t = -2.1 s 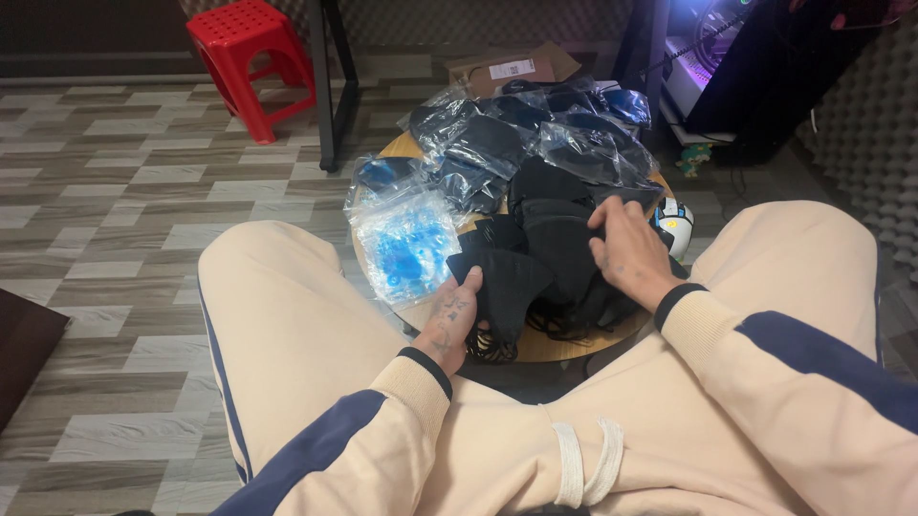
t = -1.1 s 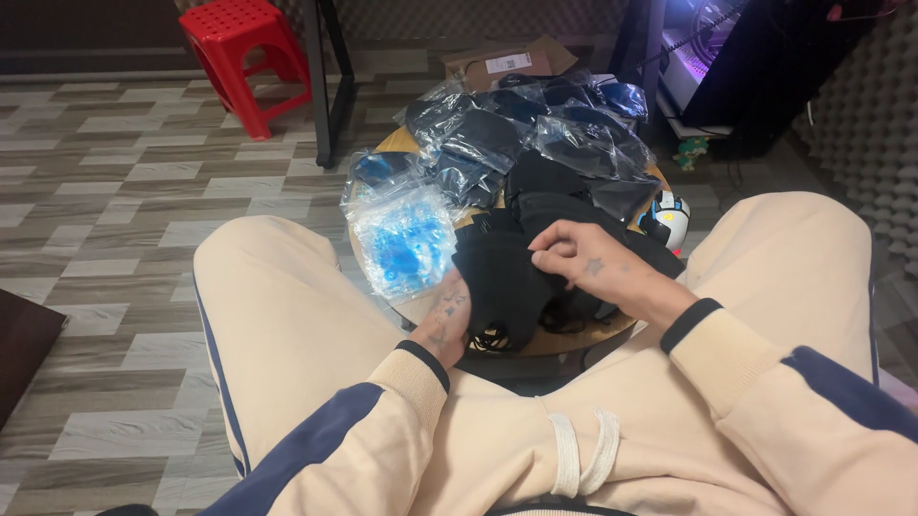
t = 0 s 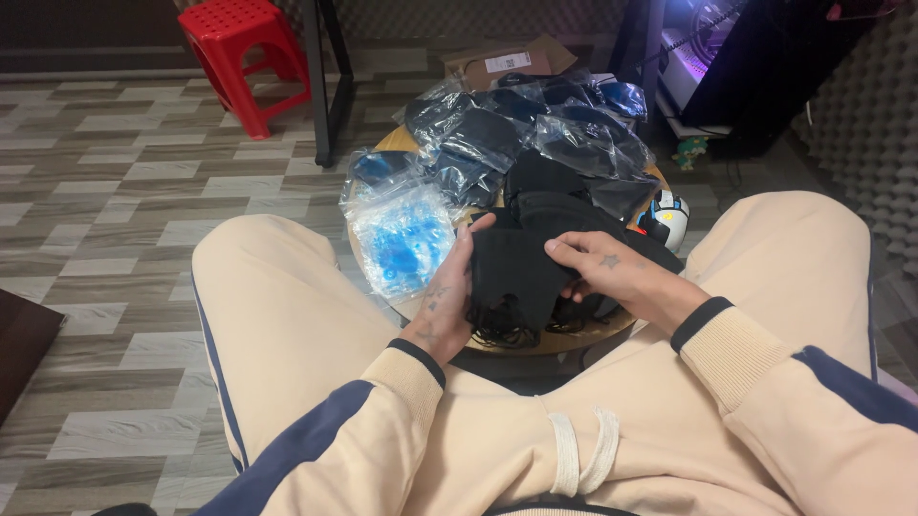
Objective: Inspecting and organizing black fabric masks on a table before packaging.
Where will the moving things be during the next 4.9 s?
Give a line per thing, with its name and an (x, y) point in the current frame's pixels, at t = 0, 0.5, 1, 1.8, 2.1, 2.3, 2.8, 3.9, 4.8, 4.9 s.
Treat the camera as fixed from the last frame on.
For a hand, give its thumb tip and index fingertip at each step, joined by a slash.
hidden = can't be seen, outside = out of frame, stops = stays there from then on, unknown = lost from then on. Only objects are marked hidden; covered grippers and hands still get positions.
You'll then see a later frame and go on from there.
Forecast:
black fabric mask: (561, 216) (561, 216) (561, 216) (559, 237) (562, 239) (567, 231) (515, 274) (518, 275) (514, 275) hidden
left hand: (467, 219)/(497, 212) (511, 236)/(506, 249) (480, 252)/(472, 265) (480, 243)/(469, 259) (481, 243)/(471, 258) (481, 243)/(468, 259) (498, 241)/(485, 245) (504, 227)/(495, 251) (496, 253)/(475, 269) (476, 259)/(466, 273)
right hand: (551, 245)/(543, 262) (541, 243)/(541, 260) (567, 257)/(568, 246) (592, 234)/(596, 210) (604, 224)/(602, 217) (611, 207)/(609, 203) (553, 248)/(546, 246) (547, 254)/(542, 265) (538, 254)/(541, 254) (545, 260)/(551, 254)

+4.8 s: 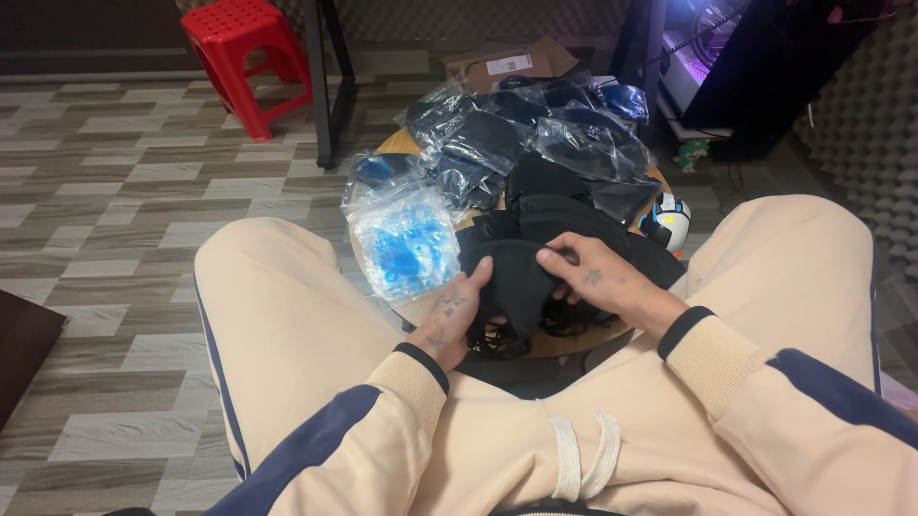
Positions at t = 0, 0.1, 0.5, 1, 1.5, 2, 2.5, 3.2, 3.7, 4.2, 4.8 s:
black fabric mask: (561, 219) (561, 219) (561, 219) (560, 239) (576, 226) (515, 279) (516, 275) (514, 274) (519, 278) hidden hidden
left hand: (497, 254)/(476, 271) (477, 260)/(467, 274) (476, 258)/(457, 276) (484, 252)/(461, 275) (473, 252)/(459, 269) (492, 238)/(479, 244) (479, 233)/(491, 256) (458, 217)/(495, 211) (512, 231)/(507, 249) (478, 256)/(460, 269) (474, 257)/(464, 268)
right hand: (539, 256)/(542, 256) (545, 262)/(552, 255) (579, 262)/(596, 230) (595, 241)/(603, 226) (620, 195)/(614, 190) (546, 258)/(534, 266) (553, 256)/(558, 251) (546, 250)/(541, 273) (540, 246)/(539, 261) (566, 255)/(564, 256) (583, 245)/(586, 228)

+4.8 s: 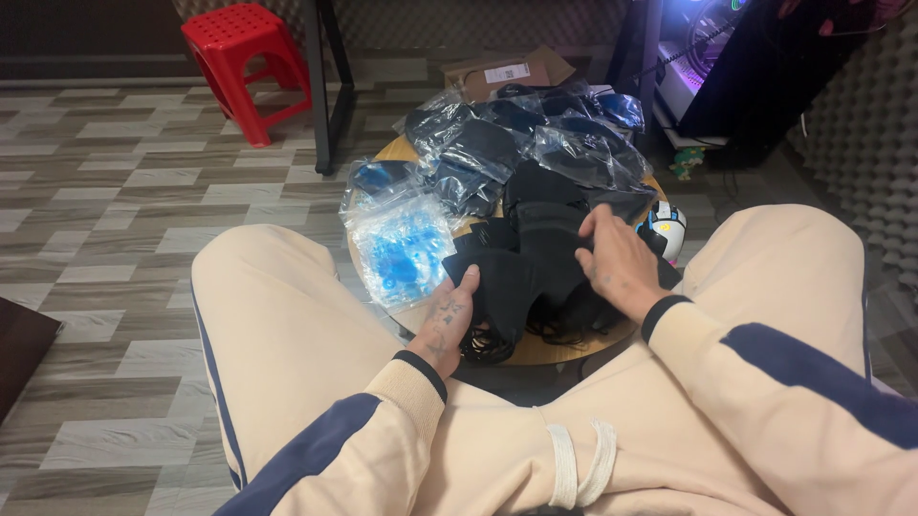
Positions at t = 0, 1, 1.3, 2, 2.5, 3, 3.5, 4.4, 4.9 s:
stack of black fabric masks: (498, 292) (486, 286) (499, 298) (509, 298) (514, 282) (518, 289) (492, 284) (488, 285) (481, 278)
black fabric mask: (556, 247) (560, 250) (512, 284) (519, 284) (516, 273) (522, 279) hidden hidden hidden
left hand: (473, 264)/(463, 274) (456, 264)/(445, 273) (510, 259)/(495, 259) (509, 238)/(487, 263) (464, 214)/(502, 210) (502, 258)/(494, 264) (471, 257)/(457, 268) (479, 256)/(461, 267) (468, 249)/(451, 263)
right hand: (582, 253)/(585, 236) (594, 239)/(591, 231) (548, 268)/(544, 261) (554, 266)/(560, 254) (551, 250)/(541, 267) (545, 249)/(545, 260) (569, 267)/(588, 236) (597, 228)/(595, 218) (594, 214)/(593, 212)

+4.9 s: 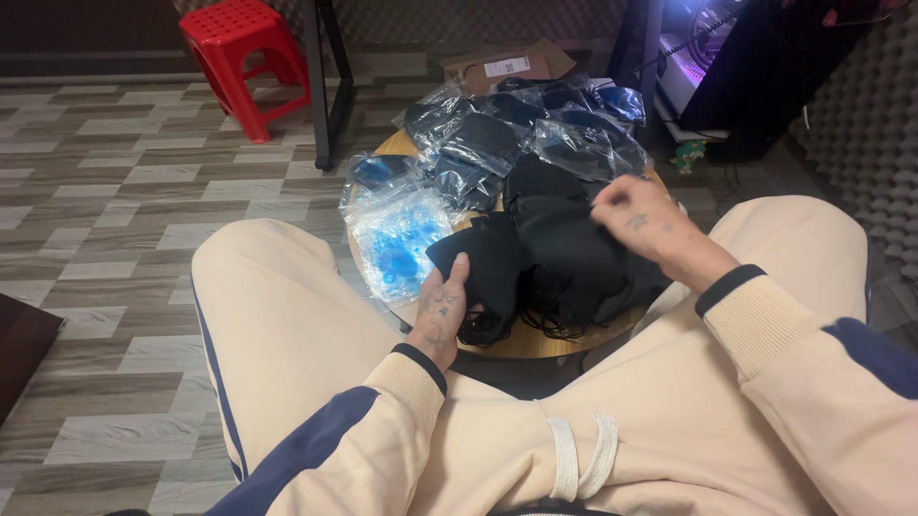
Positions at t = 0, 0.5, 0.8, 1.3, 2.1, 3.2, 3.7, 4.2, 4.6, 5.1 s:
stack of black fabric masks: (480, 274) (498, 290) (506, 288) (513, 281) (504, 284) (496, 285) (479, 275) (498, 288) (509, 289) (514, 286)
black fabric mask: (562, 245) (510, 273) (517, 274) (515, 272) (507, 276) hidden hidden hidden hidden hidden
black fabric mask: hidden hidden hidden hidden (557, 221) (556, 242) (563, 245) (510, 271) stops
left hand: (468, 245)/(451, 259) (504, 255)/(494, 252) (476, 214)/(504, 242) (475, 218)/(496, 247) (478, 254)/(465, 265) (474, 255)/(453, 262) (456, 250)/(441, 261) (492, 240)/(482, 244) (491, 212)/(489, 242) (469, 214)/(496, 216)
right hand: (595, 209)/(593, 207) (545, 248)/(548, 244) (553, 252)/(558, 245) (549, 247)/(546, 264) (544, 243)/(549, 254) (587, 238)/(588, 218) (603, 219)/(597, 213) (553, 249)/(555, 245) (556, 256)/(561, 248) (545, 252)/(541, 262)

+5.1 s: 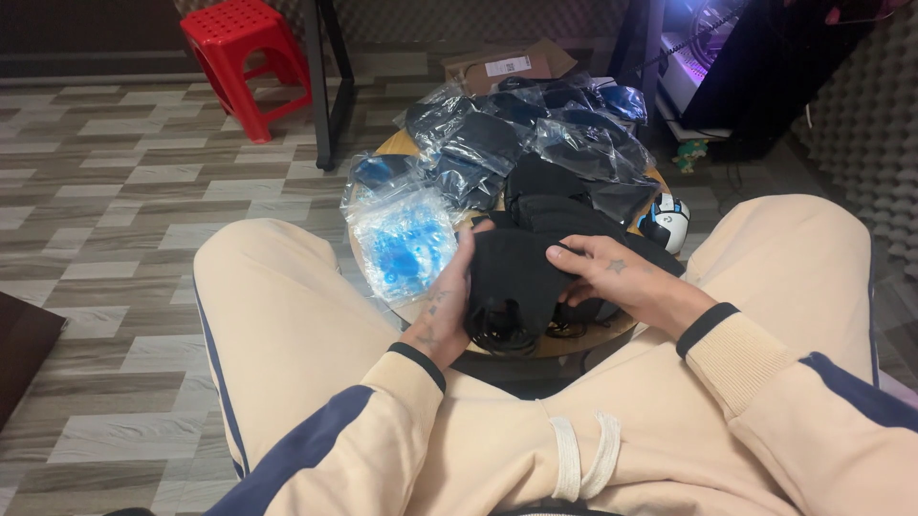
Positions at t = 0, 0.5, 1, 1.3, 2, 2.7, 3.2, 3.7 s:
stack of black fabric masks: (514, 284) (516, 282) (496, 282) (496, 282) (494, 282) (492, 282) (493, 281) (491, 292)
black fabric mask: hidden hidden (560, 222) (560, 222) (553, 235) (554, 235) (566, 236) (506, 273)
left hand: (469, 212)/(495, 214) (487, 210)/(512, 217) (461, 264)/(447, 274) (470, 258)/(449, 271) (471, 250)/(451, 263) (475, 245)/(449, 261) (471, 247)/(447, 261) (479, 246)/(486, 244)
right hand: (544, 250)/(541, 260) (544, 249)/(539, 259) (558, 257)/(560, 253) (556, 266)/(557, 255) (576, 245)/(576, 226) (575, 249)/(580, 219) (587, 194)/(583, 193) (516, 243)/(513, 243)

